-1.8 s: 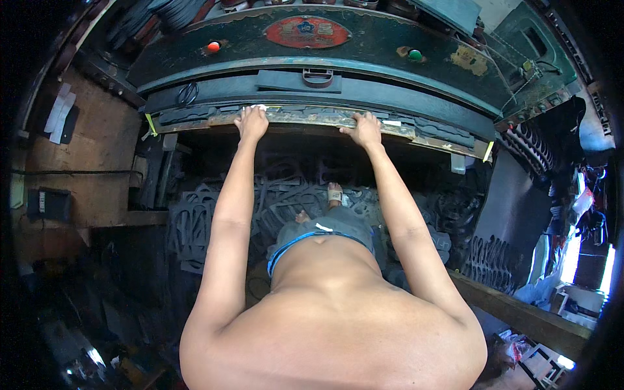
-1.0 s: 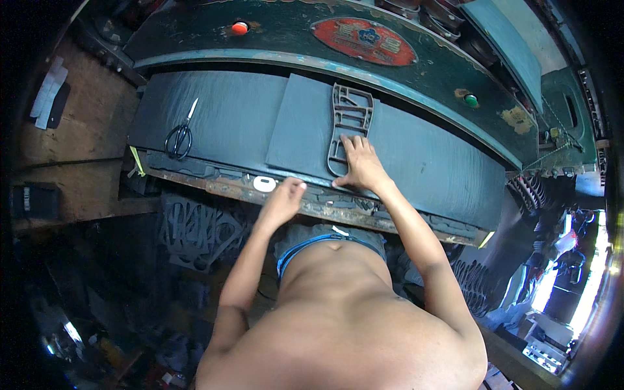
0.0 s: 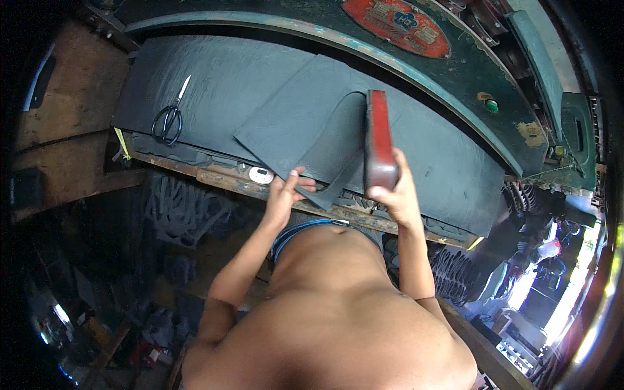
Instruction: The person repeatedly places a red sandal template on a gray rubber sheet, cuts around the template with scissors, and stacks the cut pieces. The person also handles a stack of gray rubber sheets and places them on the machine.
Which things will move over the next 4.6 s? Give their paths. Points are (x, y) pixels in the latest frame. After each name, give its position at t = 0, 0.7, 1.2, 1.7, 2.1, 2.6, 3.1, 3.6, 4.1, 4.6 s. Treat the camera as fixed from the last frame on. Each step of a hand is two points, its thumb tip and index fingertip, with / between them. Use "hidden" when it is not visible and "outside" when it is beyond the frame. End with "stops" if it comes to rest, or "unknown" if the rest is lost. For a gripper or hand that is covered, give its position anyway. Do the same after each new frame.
red sandal-shaped cutting die: (379, 141) (411, 222) (462, 212) (449, 189) (459, 189) stops
gray rubber sheet: (304, 127) (319, 121) (319, 121) (319, 121) (353, 146) (359, 189) (344, 182) (345, 187) stops
gray rubber sole piece: hidden (389, 167) (299, 75) outside (464, 1) stops
black-handled scissors: (172, 114) (172, 114) (172, 114) (172, 114) (172, 114) (201, 116) (202, 119) (314, 168) (317, 167) (320, 166)
left hand: (293, 170)/(303, 169) (386, 222)/(393, 178) (183, 108)/(199, 90) (471, 27)/outside (278, 50)/(270, 32) (200, 123)/(192, 115) (201, 133)/(196, 131) (338, 166)/(336, 156) (336, 163)/(338, 156) (339, 162)/(341, 156)
right hand: (365, 195)/(381, 150) (395, 210)/(395, 184) (440, 233)/(450, 221) (413, 201)/(435, 189) (340, 210)/(349, 183) (367, 245)/(368, 234) (348, 130)/(359, 112) (343, 136)/(348, 122) (345, 136)/(351, 122) (347, 133)/(352, 120)

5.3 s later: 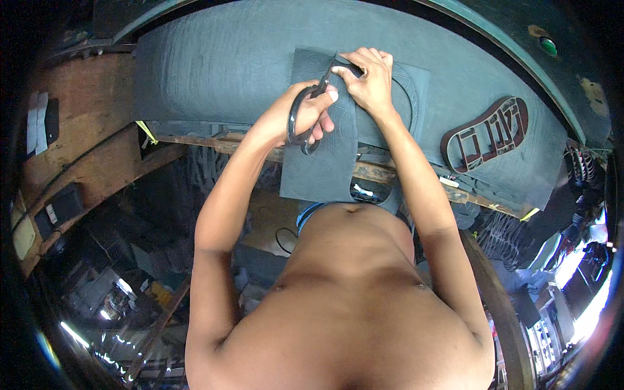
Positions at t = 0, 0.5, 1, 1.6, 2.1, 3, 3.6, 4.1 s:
gray rubber sheet: (343, 132) (334, 104) (340, 98) (314, 110) (312, 119) (310, 127) (329, 106) (379, 61)
black-handled scissors: (315, 102) (214, 186) (222, 165) (286, 139) (322, 102) (328, 99) (280, 119) (229, 71)
left hand: (336, 94)/(336, 95) (214, 163)/(216, 144) (240, 153)/(238, 139) (298, 134)/(306, 138) (336, 90)/(339, 91) (336, 92)/(345, 95) (298, 94)/(312, 86) (241, 74)/(222, 63)
right hand: (335, 70)/(341, 57) (366, 18)/(371, 10) (398, 146)/(396, 136) (376, 183)/(372, 185) (341, 65)/(343, 40) (340, 67)/(343, 52) (349, 49)/(365, 27) (311, 129)/(292, 116)

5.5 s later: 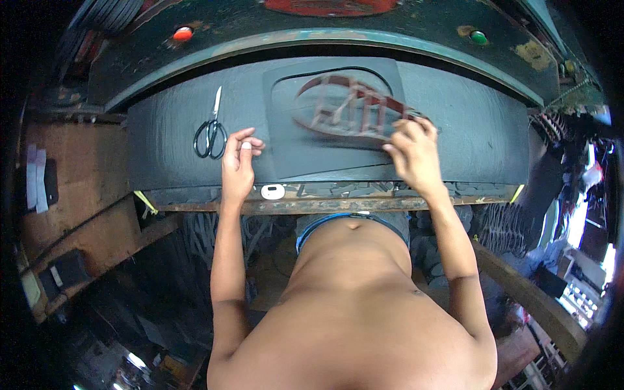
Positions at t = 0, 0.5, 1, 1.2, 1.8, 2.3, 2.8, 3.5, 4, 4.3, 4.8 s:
red sandal-shaped cutting die: (356, 110) (342, 142) (342, 143) (343, 144) (344, 145) (347, 143) (348, 142) (345, 147) (341, 142) stops
left hand: (249, 142)/(251, 131) (289, 177)/(272, 166) (288, 179)/(272, 164) (290, 179)/(272, 165) (291, 180)/(273, 162) (294, 178)/(264, 147) (297, 174)/(276, 153) (281, 180)/(271, 152) (278, 175)/(274, 153) (281, 171)/(276, 153) (285, 172)/(277, 147)
right hand: (390, 147)/(394, 143) (385, 165)/(411, 137) (380, 174)/(409, 142) (380, 174)/(409, 143) (381, 175)/(409, 144) (387, 173)/(415, 144) (391, 171)/(418, 142) (383, 176)/(415, 141) (380, 175)/(408, 144) stops

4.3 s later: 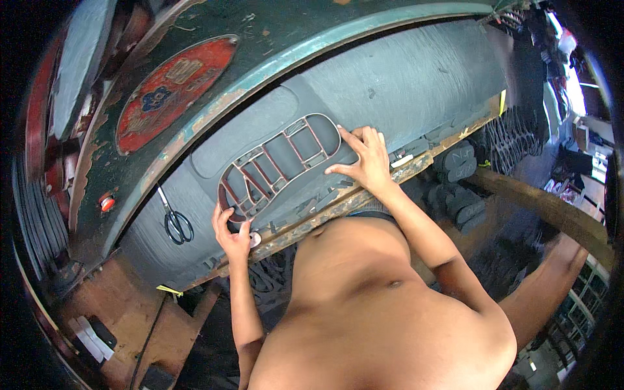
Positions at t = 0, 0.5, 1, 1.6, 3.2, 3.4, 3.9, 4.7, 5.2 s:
gray rubber sheet: (265, 146) (265, 147) (285, 176) stops
left hand: (246, 220)/(230, 210) (250, 219)/(228, 205) (102, 251)/(87, 253) (124, 264)/(110, 271) (132, 253)/(120, 264) (127, 239)/(115, 253) (129, 230)/(119, 242) (126, 249)/(119, 256) (137, 261)/(129, 274)
right hand: (331, 174)/(341, 128) (332, 172)/(340, 130) outside (430, 52)/(485, 17) (414, 16)/outside unknown

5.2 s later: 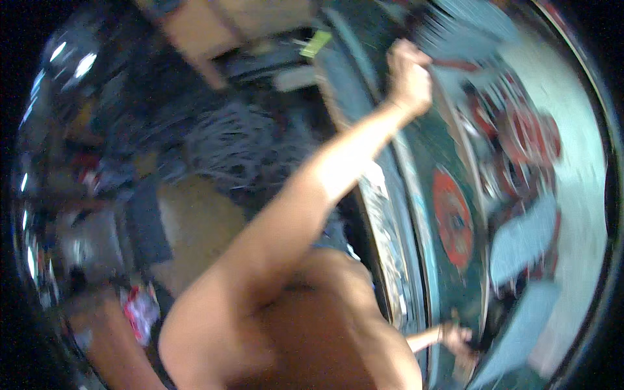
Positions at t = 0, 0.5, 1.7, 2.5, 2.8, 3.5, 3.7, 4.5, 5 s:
red sandal-shaped cutting die: (421, 218) (421, 218) (421, 218) (421, 218) (421, 218) (421, 218) (427, 222) (462, 233) (462, 233)
gray rubber sheet: (411, 224) (411, 224) (411, 224) (411, 224) (411, 224) (436, 214) (437, 215) (463, 250) (463, 250)
sliding press table with gray mat: (390, 210) (390, 210) (390, 236) (393, 231) (402, 227) (429, 203) stops
left hand: (426, 76)/(424, 60) (418, 67)/(418, 52) (382, 204)/(387, 192) (380, 195)/(385, 186) (369, 196)/(374, 187) (391, 177)/(386, 166) (389, 176)/(386, 162) (456, 125)/(458, 128) (482, 81)/(484, 61)
right hand: (473, 330)/(484, 344) (474, 334)/(482, 351) (397, 292)/(416, 294) (401, 294)/(412, 290) (397, 296)/(400, 294) (418, 275)/(425, 276) (416, 272)/(415, 277) (453, 264)/(455, 263) (521, 290)/(532, 303)

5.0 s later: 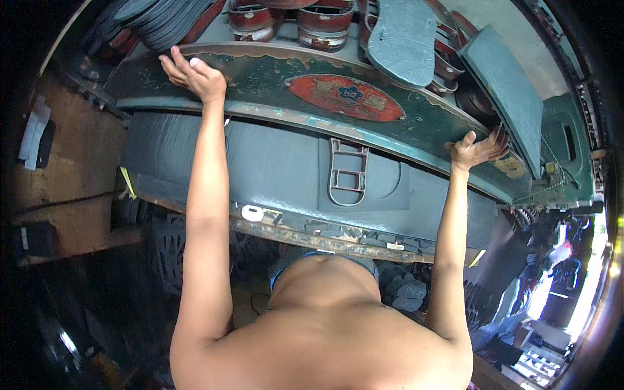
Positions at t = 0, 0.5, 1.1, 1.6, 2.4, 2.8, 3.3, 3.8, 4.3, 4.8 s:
sliding press table with gray mat: (307, 183) (307, 183) (307, 183) (307, 183) (307, 183) (307, 183) (307, 183) (307, 183) (307, 183) (339, 181)
left hand: (195, 59)/(174, 46) (183, 63)/(173, 46) (187, 71)/(170, 49) (205, 65)/(194, 45) (230, 51)/(220, 28) (221, 50)/(215, 36) (189, 64)/(184, 49) (179, 70)/(172, 53) (166, 68)/(157, 49) (264, 196)/(260, 180)
right hand: (470, 131)/(496, 124) (469, 132)/(492, 124) (469, 130)/(493, 124) (469, 126)/(493, 123) (469, 118)/(484, 109) (486, 146)/(500, 137) (496, 155)/(513, 147) (488, 160)/(509, 155) (489, 167)/(503, 159) (375, 228)/(392, 211)

